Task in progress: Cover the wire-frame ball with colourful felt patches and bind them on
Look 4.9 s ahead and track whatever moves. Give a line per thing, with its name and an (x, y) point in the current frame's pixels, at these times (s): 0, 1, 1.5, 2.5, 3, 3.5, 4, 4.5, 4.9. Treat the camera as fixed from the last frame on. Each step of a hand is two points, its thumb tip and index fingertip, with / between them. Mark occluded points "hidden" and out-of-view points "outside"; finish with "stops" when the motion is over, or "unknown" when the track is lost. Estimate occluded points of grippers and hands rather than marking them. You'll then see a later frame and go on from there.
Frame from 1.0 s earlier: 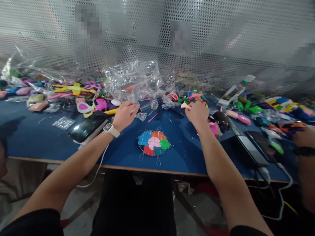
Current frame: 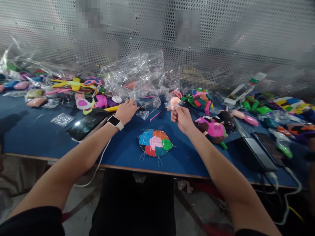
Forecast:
peach clay lump: (175, 103) (168, 104) (161, 108) (156, 110) (158, 111) (161, 120) (158, 118) stops
clear plastic clay wrapper: (172, 105) (163, 106) (158, 109) (153, 110) (155, 110) (159, 118) (157, 117) stops
left hand: (138, 107)/(135, 107) (153, 116)/(160, 108) (157, 112)/(156, 111) (158, 116)/(154, 108) (152, 108)/(150, 107) (158, 114)/(153, 114) (158, 113)/(153, 115) (159, 120)/(154, 117) (157, 119)/(152, 115)
right hand: (172, 102)/(173, 113) (164, 105)/(168, 118) (160, 109)/(163, 115) (157, 112)/(164, 121) (158, 114)/(162, 120) (163, 123)/(157, 114) (158, 122)/(159, 116) (157, 118)/(160, 118) (158, 118)/(161, 116)

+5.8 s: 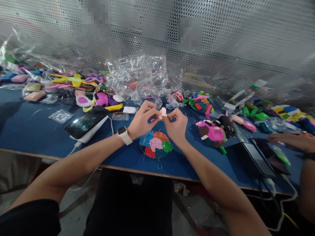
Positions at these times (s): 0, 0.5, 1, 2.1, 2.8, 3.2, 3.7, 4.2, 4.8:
peach clay lump: (163, 112) (167, 108) (171, 107) (161, 110) (164, 115) (169, 110) (162, 114) stops
clear plastic clay wrapper: (162, 113) (166, 110) (171, 109) (160, 111) (163, 117) (169, 111) (162, 115) stops
left hand: (159, 117)/(159, 116) (161, 118)/(164, 116) (164, 123)/(172, 119) (156, 111)/(155, 111) (160, 121)/(160, 122) (162, 124)/(169, 119) (158, 119)/(161, 115) stops
right hand: (161, 112)/(169, 120) (168, 112)/(172, 117) (171, 107)/(175, 117) (161, 118)/(168, 119) (162, 121)/(167, 123) (167, 113)/(174, 122) (165, 115)/(165, 115) (164, 114)/(167, 118) (162, 117)/(163, 119)

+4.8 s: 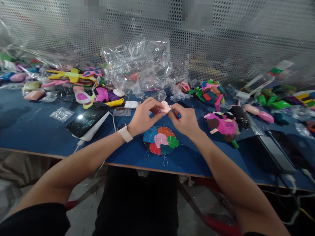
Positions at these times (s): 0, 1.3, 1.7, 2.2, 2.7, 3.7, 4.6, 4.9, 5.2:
peach clay lump: (165, 107) (163, 109) (159, 109) (164, 117) (164, 115) (168, 111) (163, 111) (169, 102) (171, 101)
clear plastic clay wrapper: (165, 108) (163, 110) (158, 110) (163, 118) (163, 116) (165, 112) (162, 110) (168, 101) (169, 100)
left hand: (164, 112)/(163, 109) (156, 108)/(162, 108) (153, 105)/(160, 104) (162, 111)/(167, 111) (163, 110)/(164, 110) (159, 109)/(167, 110) (157, 106)/(158, 94) (156, 102)/(151, 108) (160, 109)/(160, 118)
right hand: (167, 111)/(168, 113) (160, 116)/(160, 119) (166, 110)/(168, 109) (166, 113)/(160, 119) (164, 112)/(162, 117) (170, 109)/(170, 110) (164, 114)/(168, 116) (169, 107)/(177, 109) (171, 106)/(177, 110)

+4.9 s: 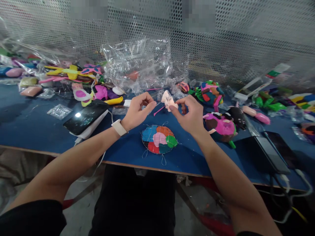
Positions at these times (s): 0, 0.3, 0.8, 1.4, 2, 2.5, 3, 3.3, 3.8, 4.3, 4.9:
peach clay lump: (169, 101) (170, 100) (174, 96) (166, 107) (168, 107) (167, 108) (170, 106) (169, 111) (157, 97) (161, 98) (165, 105)
clear plastic clay wrapper: (167, 100) (169, 99) (172, 94) (163, 105) (164, 106) (163, 107) (166, 106) (164, 109) (150, 96) (154, 98) (161, 104)
small blue clay ball: hidden hidden hidden (181, 112) hidden hidden hidden hidden hidden (180, 131) (180, 131)
left hand: (155, 101)/(150, 107) (159, 108)/(159, 117) (160, 114)/(166, 113) (163, 109)/(160, 110) (162, 106)/(161, 108) (163, 105)/(164, 112) (163, 112)/(173, 108) (168, 115)/(168, 114) (152, 92)/(151, 97) (157, 100)/(154, 103) (165, 110)/(165, 111)
right hand: (168, 106)/(176, 108) (171, 105)/(176, 109) (177, 100)/(180, 109) (164, 113)/(167, 107) (168, 109)/(172, 114) (167, 113)/(173, 116) unknown

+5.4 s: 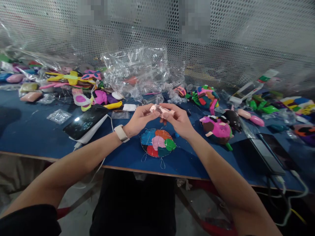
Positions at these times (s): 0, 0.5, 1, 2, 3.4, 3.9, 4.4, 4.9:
peach clay lump: (164, 111) (163, 112) (166, 109) (177, 107) (196, 107) (174, 117) (177, 110) (168, 105)
clear plastic clay wrapper: (158, 109) (159, 109) (162, 106) (170, 107) (166, 104) (169, 113) (170, 107) (168, 103)
left hand: (163, 112)/(160, 116) (160, 106)/(161, 112) (160, 105)/(165, 103) (155, 101)/(174, 102) (144, 94)/(169, 98) (153, 102)/(180, 107) (152, 100)/(175, 104) (151, 100)/(174, 103)
right hand: (162, 113)/(158, 106) (166, 108)/(165, 109) (166, 107)/(172, 108) (182, 99)/(174, 99) (211, 88)/(190, 94) (181, 100)/(162, 103) (177, 112)/(175, 87) (169, 112)/(170, 89)

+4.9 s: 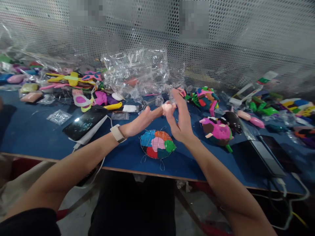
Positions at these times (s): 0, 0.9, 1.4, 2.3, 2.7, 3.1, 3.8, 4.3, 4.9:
peach clay lump: (168, 107) (177, 106) (189, 110) (166, 129) (175, 121) (184, 113) (180, 113) (174, 117) (173, 120)
clear plastic clay wrapper: (167, 105) (161, 101) (162, 103) (158, 99) (149, 89) (166, 109) (160, 105) (155, 110) (155, 112)
left hand: (150, 102)/(174, 104) (146, 104)/(165, 99) (160, 125)/(167, 111) (167, 129)/(166, 101) (165, 122)/(158, 88) (158, 125)/(169, 117) (163, 117)/(164, 103) (163, 112)/(158, 117) (162, 111)/(158, 117)
right hand: (168, 114)/(169, 91) (177, 110)/(174, 101) (183, 106)/(178, 109) (165, 131)/(150, 124) (156, 131)/(148, 126) (173, 106)/(171, 109) (167, 108)/(168, 108) (161, 114)/(161, 114) (161, 116)/(160, 117)

